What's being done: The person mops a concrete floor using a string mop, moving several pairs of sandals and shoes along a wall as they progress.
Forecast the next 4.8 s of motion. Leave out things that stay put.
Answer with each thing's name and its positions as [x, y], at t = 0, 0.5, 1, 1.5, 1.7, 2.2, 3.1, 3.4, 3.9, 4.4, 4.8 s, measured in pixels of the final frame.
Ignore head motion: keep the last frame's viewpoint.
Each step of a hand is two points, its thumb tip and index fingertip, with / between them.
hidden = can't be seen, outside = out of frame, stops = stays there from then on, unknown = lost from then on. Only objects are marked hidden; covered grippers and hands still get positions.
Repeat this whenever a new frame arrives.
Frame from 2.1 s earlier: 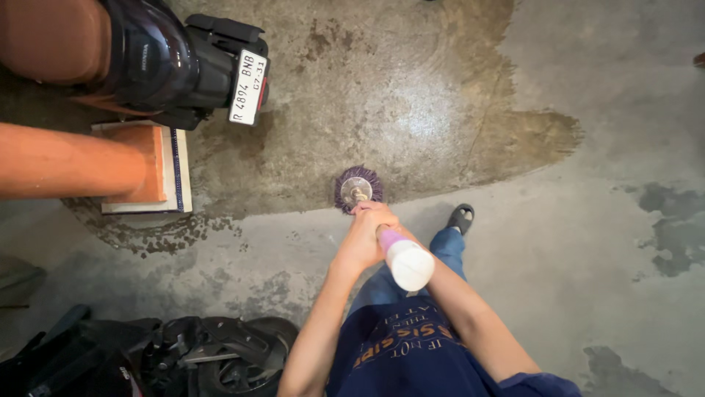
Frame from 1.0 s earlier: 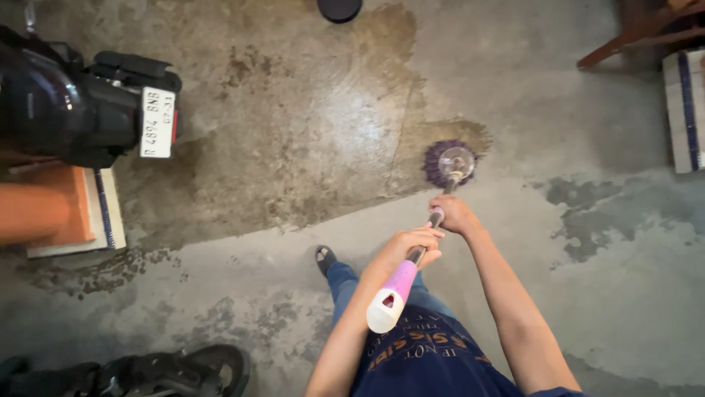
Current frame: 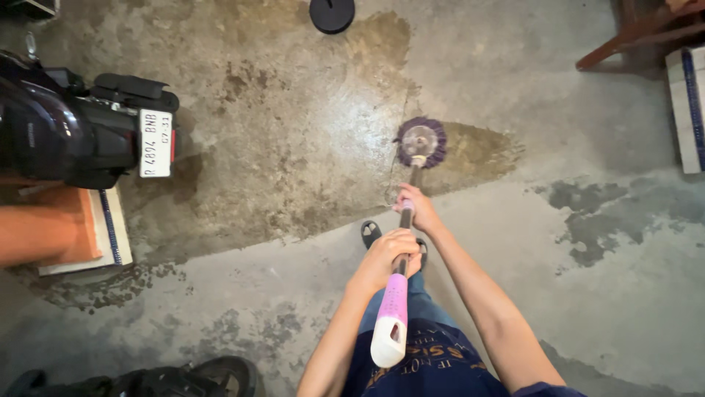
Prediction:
purple string mop with pink and white handle: [407, 215] [333, 216] [332, 201] [377, 187] [421, 180] [531, 157] [448, 132] [406, 138] [393, 143] [458, 109] [563, 72]
left hand: [418, 259]/[409, 258] [353, 255]/[342, 253] [345, 232]/[335, 232] [394, 219]/[379, 221] [438, 211]/[425, 213] [543, 190]/[532, 189] [482, 146]/[469, 149] [444, 152]/[433, 157] [423, 158]/[411, 165] [481, 125]/[471, 131] [583, 82]/[575, 85]
right hand: [394, 209]/[401, 205] [324, 215]/[324, 206] [330, 207]/[330, 198] [375, 196]/[374, 187] [418, 188]/[417, 179] [524, 156]/[522, 149] [438, 142]/[436, 136] [395, 147]/[393, 143] [389, 157]/[386, 150] [451, 120]/[451, 113] [552, 79]/[551, 78]

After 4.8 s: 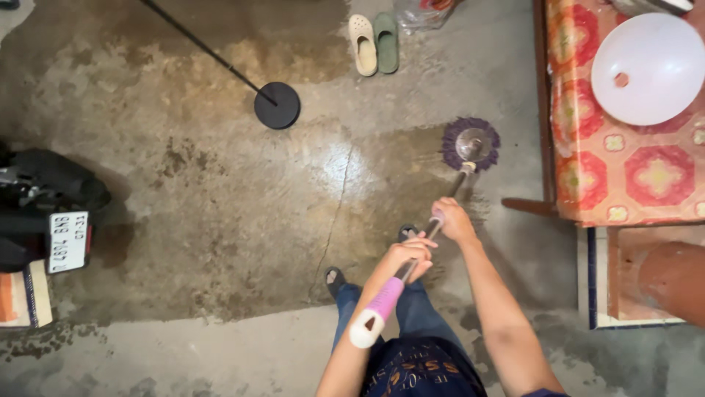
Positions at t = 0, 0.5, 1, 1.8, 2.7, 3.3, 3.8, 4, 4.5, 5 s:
purple string mop with pink and white handle: [433, 226] [460, 213] [368, 194] [291, 197] [431, 172] [448, 166] [401, 112] [370, 62] [339, 14] [388, 60]
left hand: [430, 262]/[423, 264] [461, 249]/[450, 249] [370, 230]/[361, 235] [288, 232]/[280, 243] [422, 188]/[413, 191] [445, 183]/[433, 182] [394, 114]/[384, 112] [359, 68]/[350, 66] [326, 3]/[308, 11] [378, 55]/[360, 58]
right hand: [436, 214]/[436, 214] [459, 204]/[458, 202] [371, 185]/[369, 186] [298, 192]/[297, 186] [430, 174]/[432, 170] [439, 167]/[446, 163] [396, 118]/[402, 112] [365, 71]/[371, 66] [340, 31]/[346, 24] [384, 73]/[390, 66]

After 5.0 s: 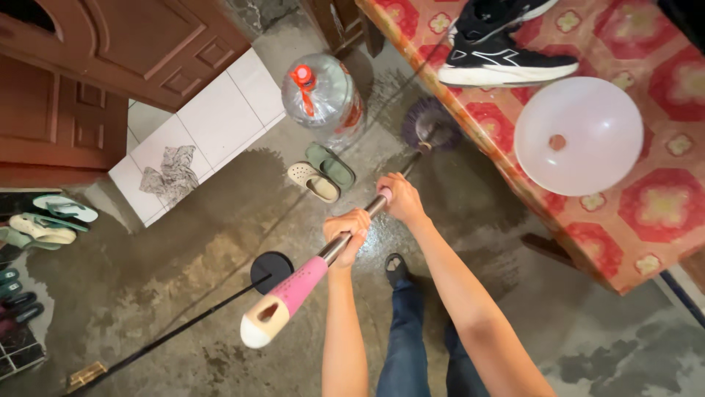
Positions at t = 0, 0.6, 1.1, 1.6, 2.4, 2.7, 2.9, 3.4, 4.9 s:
purple string mop with pink and white handle: [377, 204] [457, 216] [441, 222] [352, 205] [327, 243] [350, 268] [376, 285] [464, 312] outside
left hand: [366, 231]/[352, 240] [457, 232]/[444, 234] [441, 241]/[431, 243] [343, 240]/[334, 247] [321, 274]/[312, 284] [350, 296]/[343, 306] [382, 321]/[371, 334] [481, 363]/[471, 365] outside
right hand: [380, 198]/[382, 192] [450, 214]/[456, 210] [435, 217]/[441, 208] [360, 192]/[358, 188] [332, 236]/[334, 230] [353, 261]/[354, 254] [374, 275]/[376, 269] [456, 295]/[458, 288] outside

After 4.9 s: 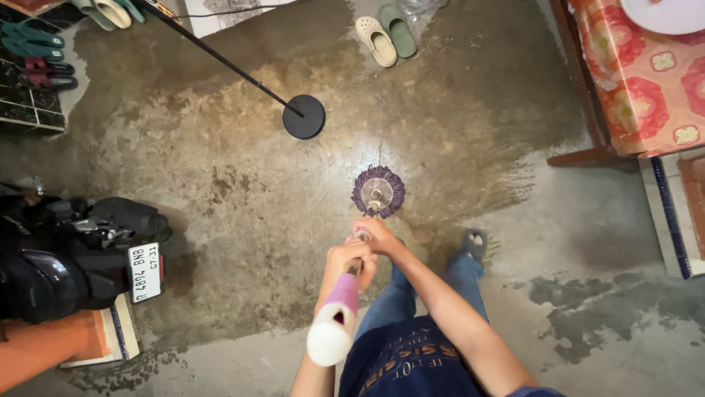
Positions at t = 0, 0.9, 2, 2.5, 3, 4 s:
purple string mop with pink and white handle: [361, 237] [547, 287] [481, 349] [449, 357] [553, 353] outside
left hand: [372, 256]/[362, 264] [570, 343]/[560, 342] outside outside outside outside
right hand: [350, 242]/[358, 235] [530, 274]/[532, 269] [451, 323]/[461, 316] [429, 336]/[431, 325] [524, 330]/[524, 319] [668, 288]/[678, 283]

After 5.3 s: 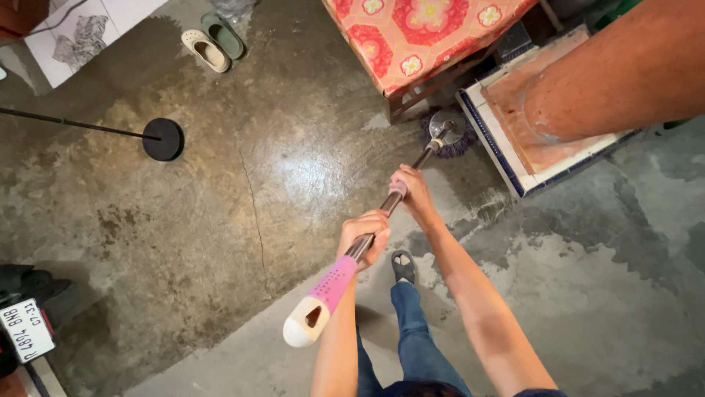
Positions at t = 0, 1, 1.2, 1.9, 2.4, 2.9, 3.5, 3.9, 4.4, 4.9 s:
purple string mop with pink and white handle: [392, 200] [384, 290] [330, 325] [272, 374] [384, 350] [485, 317] [429, 326] [323, 389] outside outside
left hand: [388, 232]/[381, 239] [383, 338]/[374, 345] [329, 375]/[320, 388] outside outside [500, 380]/[489, 383] [440, 390]/outside outside outside outside
right hand: [391, 185]/[396, 182] [383, 272]/[387, 269] [331, 309]/[335, 303] [288, 362]/[289, 353] [393, 332]/[389, 323] [474, 292]/[477, 288] [428, 299]/[428, 296] [333, 353]/[334, 353] outside/[261, 393] [304, 382]/[300, 371]

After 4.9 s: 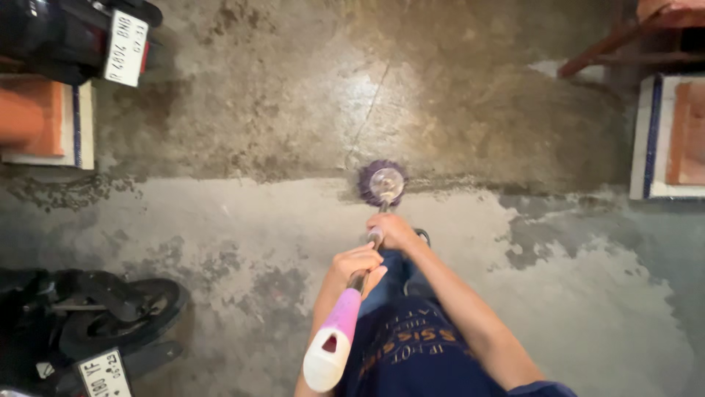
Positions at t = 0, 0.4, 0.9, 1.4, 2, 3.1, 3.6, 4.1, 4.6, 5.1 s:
purple string mop with pink and white handle: [374, 240] [467, 238] [507, 227] [473, 237] [351, 224] [284, 208] [390, 210] [400, 207] [347, 200] [226, 209]
left hand: [391, 264]/[379, 266] [488, 272]/[475, 269] [545, 265]/[533, 262] [498, 274]/[485, 269] [358, 254]/[349, 251] [282, 216]/[278, 220] [393, 223]/[387, 221] [412, 229]/[402, 228] [342, 212]/[339, 212] [211, 232]/[203, 223]
right hand: [373, 242]/[373, 231] [457, 234]/[459, 228] [480, 225]/[490, 211] [450, 225]/[457, 212] [340, 218]/[343, 202] [289, 213]/[291, 200] [384, 211]/[386, 203] [392, 208]/[392, 191] [344, 200]/[348, 191] [231, 205]/[230, 194]

